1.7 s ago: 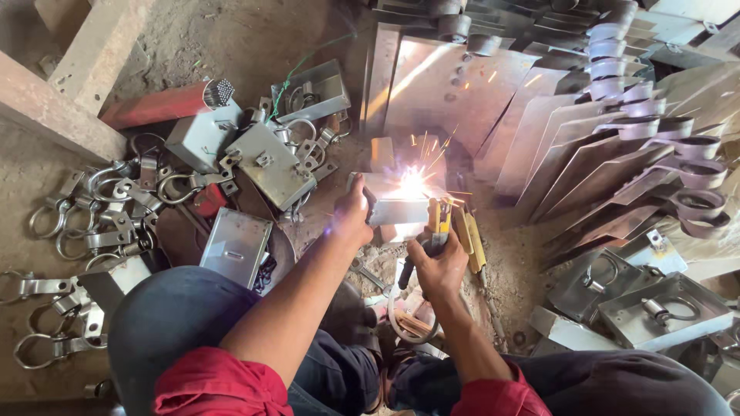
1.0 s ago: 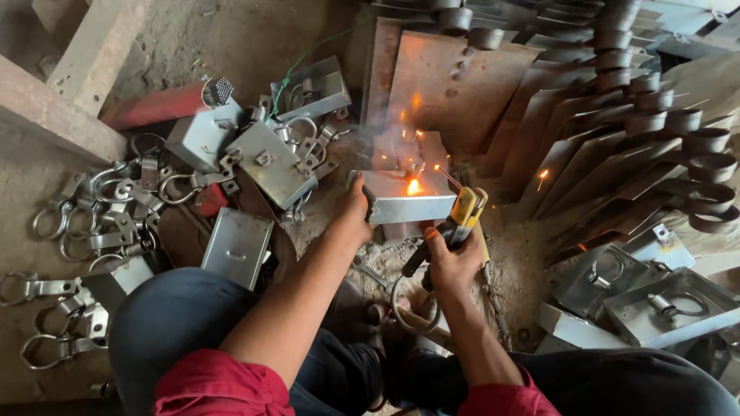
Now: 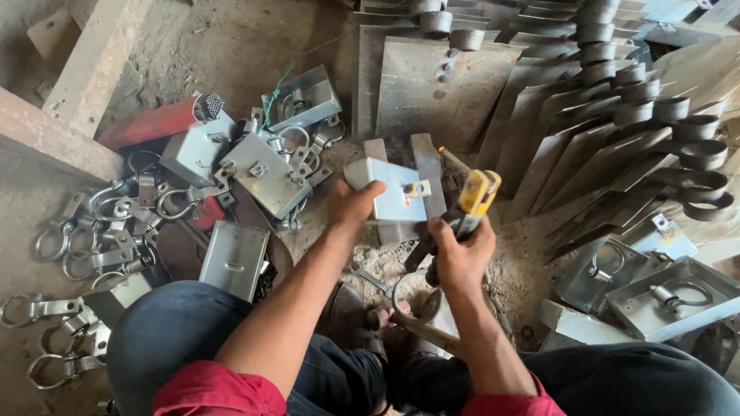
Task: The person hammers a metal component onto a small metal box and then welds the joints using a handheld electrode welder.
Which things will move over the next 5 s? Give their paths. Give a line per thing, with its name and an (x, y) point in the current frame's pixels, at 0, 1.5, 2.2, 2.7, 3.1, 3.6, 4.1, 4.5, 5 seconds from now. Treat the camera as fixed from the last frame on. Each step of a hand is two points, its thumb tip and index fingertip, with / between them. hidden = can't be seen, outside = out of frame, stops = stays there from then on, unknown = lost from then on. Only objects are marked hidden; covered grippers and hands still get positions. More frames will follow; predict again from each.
small galvanized metal box with latch tab: (387, 191) (403, 175) (398, 170) (400, 167) (402, 167) (404, 168) (384, 164) (419, 186) (407, 190)
yellow and black electrode holder: (465, 217) (434, 228) (454, 227) (459, 222) (456, 223) (456, 220) (465, 218) (479, 218) (477, 221)
left hand: (383, 186)/(373, 170) (378, 198)/(370, 163) (379, 198)/(361, 152) (376, 195)/(367, 161) (377, 194)/(371, 161) (376, 194)/(368, 161) (360, 174)/(354, 163) (384, 185)/(386, 178) (379, 188)/(377, 186)
right hand: (438, 222)/(451, 223) (411, 235)/(422, 236) (425, 233)/(434, 229) (430, 221)/(442, 228) (427, 225)/(440, 226) (427, 222)/(439, 222) (436, 219)/(449, 222) (448, 219)/(463, 215) (448, 225)/(461, 227)

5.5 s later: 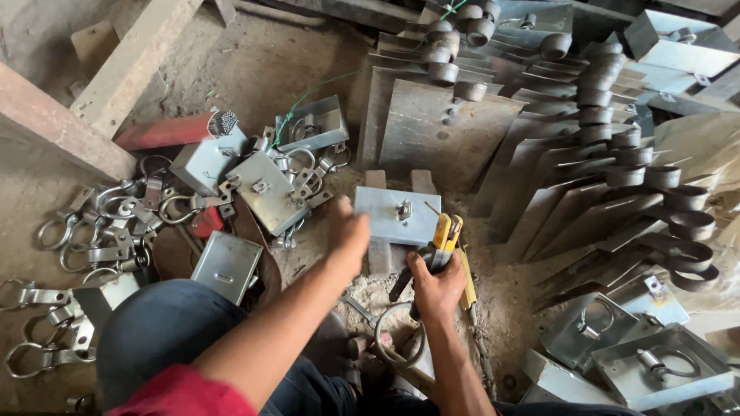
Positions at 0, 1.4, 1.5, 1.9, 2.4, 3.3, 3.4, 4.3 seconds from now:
yellow and black electrode holder: (439, 251) (436, 247) (436, 246) (436, 244) (440, 248) (445, 249) (446, 249) (474, 251)
left hand: (363, 218)/(352, 201) (425, 303)/(409, 279) (425, 303)/(406, 279) (426, 303)/(410, 271) (428, 306)/(418, 274) (429, 306)/(411, 270) (429, 305)/(415, 274) (376, 197)/(361, 194)
right hand: (413, 253)/(428, 255) (412, 252)/(427, 252) (412, 251)/(427, 251) (411, 250)/(425, 250) (413, 251)/(425, 252) (419, 252)/(433, 252) (418, 252)/(432, 251) (447, 239)/(457, 246)

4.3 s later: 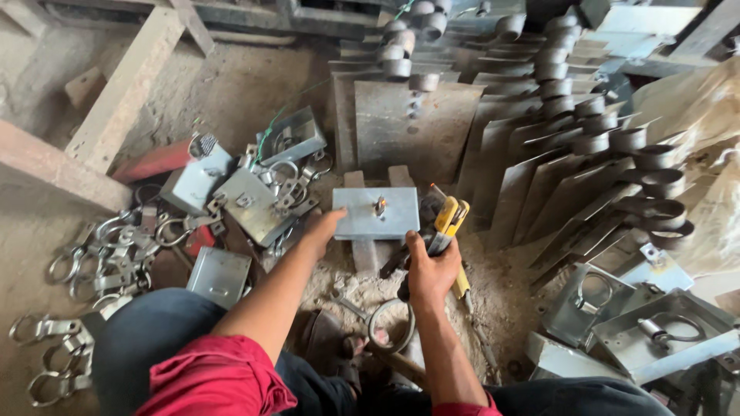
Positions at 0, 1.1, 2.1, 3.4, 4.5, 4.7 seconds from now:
small galvanized metal box with latch tab: (376, 213) (347, 210) (368, 212) (357, 222) (361, 224) (365, 223)
yellow and black electrode holder: (441, 236) (447, 224) (446, 220) (454, 223) (461, 223) (510, 209)
left hand: (346, 208)/(332, 209) (372, 216)/(373, 198) (357, 242)/(342, 234) (348, 220)/(338, 185) (316, 233)/(309, 229) (323, 220)/(315, 220)
right hand: (412, 231)/(424, 235) (420, 217)/(430, 223) (418, 215)/(428, 220) (432, 214)/(439, 221) (437, 213)/(447, 219) (484, 207)/(494, 203)

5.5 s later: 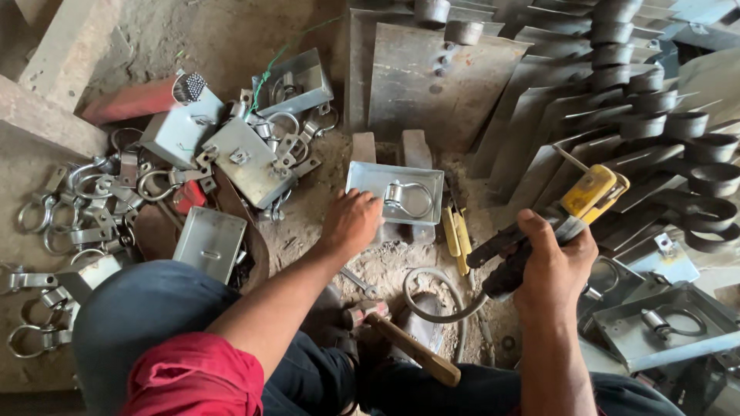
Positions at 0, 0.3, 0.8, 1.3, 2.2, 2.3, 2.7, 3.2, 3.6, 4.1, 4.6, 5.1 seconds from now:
small galvanized metal box with latch tab: (394, 193) (391, 187) (402, 202) (398, 205) (403, 212) (406, 213) (398, 195) (398, 174) (404, 193) (393, 204) stops
yellow and black electrode holder: (563, 223) (554, 223) (549, 223) (549, 226) (550, 231) (551, 231) (547, 231) (547, 232) (546, 235) (541, 235) (487, 231) (480, 237)
left hand: (381, 219)/(376, 209) (381, 218)/(378, 216) (381, 188)/(386, 193) (381, 180)/(379, 174) (361, 225)/(393, 189) (360, 226)/(393, 194) (364, 182)/(371, 158) (361, 208)/(352, 133) (359, 220)/(369, 158) (355, 227)/(357, 155) (450, 296)/(434, 280) (439, 294)/(429, 276)
right hand: (527, 217)/(540, 217) (519, 217)/(533, 214) (512, 217)/(525, 214) (512, 218)/(525, 218) (512, 223)/(526, 223) (513, 222)/(525, 222) (512, 223)/(524, 220) (509, 226)/(522, 227) (508, 223)/(520, 225) (507, 222)/(519, 225) (462, 233)/(470, 230) (446, 262)/(450, 251)

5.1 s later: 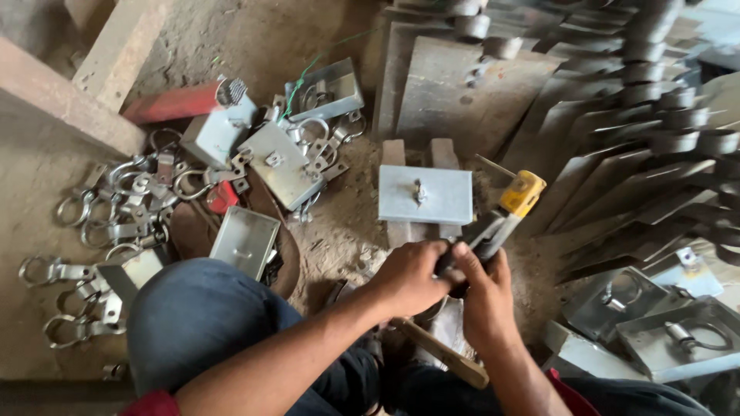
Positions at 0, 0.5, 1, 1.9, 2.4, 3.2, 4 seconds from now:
yellow and black electrode holder: (497, 226) (489, 233) (470, 237) (472, 252) (522, 260) (710, 342) (691, 327)
wooden-handled hammer: (434, 346) (434, 346) (434, 346) (434, 346) (434, 346) (407, 316) (461, 298)
left hand: (455, 279)/(445, 264) (323, 196)/(340, 165) (165, 252)/(170, 243) (160, 275)/(166, 269) (327, 265)/(320, 255) (409, 324)/(422, 303) (386, 315)/(389, 315)
right hand: (463, 248)/(467, 240) (457, 252)/(464, 248) (442, 255)/(450, 253) (448, 262)/(448, 265) (499, 259)/(494, 265) (693, 319)/(696, 323) (670, 297)/(684, 291)

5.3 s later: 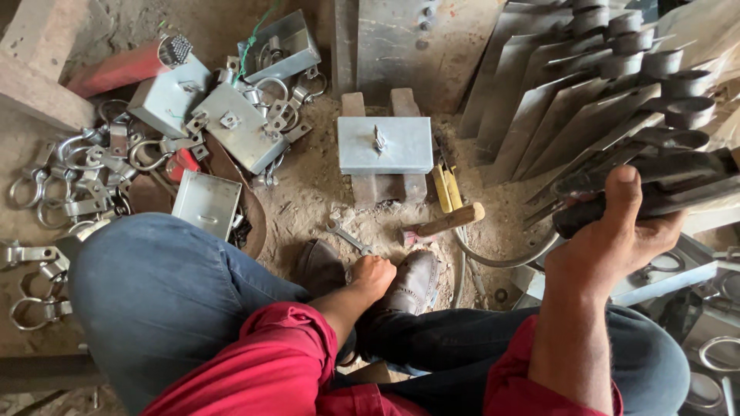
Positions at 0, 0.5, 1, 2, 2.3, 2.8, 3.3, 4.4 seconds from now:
yellow and black electrode holder: (671, 187) (681, 172) (672, 170) (623, 141) (449, 136) (412, 161) (402, 166) (399, 165)
small flat metal tab with hole: hidden hidden hidden (382, 180) (374, 172) (373, 165) (373, 161) (374, 157)
left hand: (378, 276)/(380, 277) (384, 273)/(383, 278) (388, 248)/(390, 251) (382, 187)/(377, 186) (377, 174)/(372, 171) (374, 174)/(370, 170) (371, 166)/(364, 174) (369, 167)/(361, 181)
right hand: (626, 173)/(654, 162) (618, 167)/(646, 162) (617, 162)/(643, 148) (544, 150)/(578, 143) (415, 175)/(441, 154) (387, 190)/(418, 184) (380, 196)/(409, 182) (379, 196)/(408, 191)

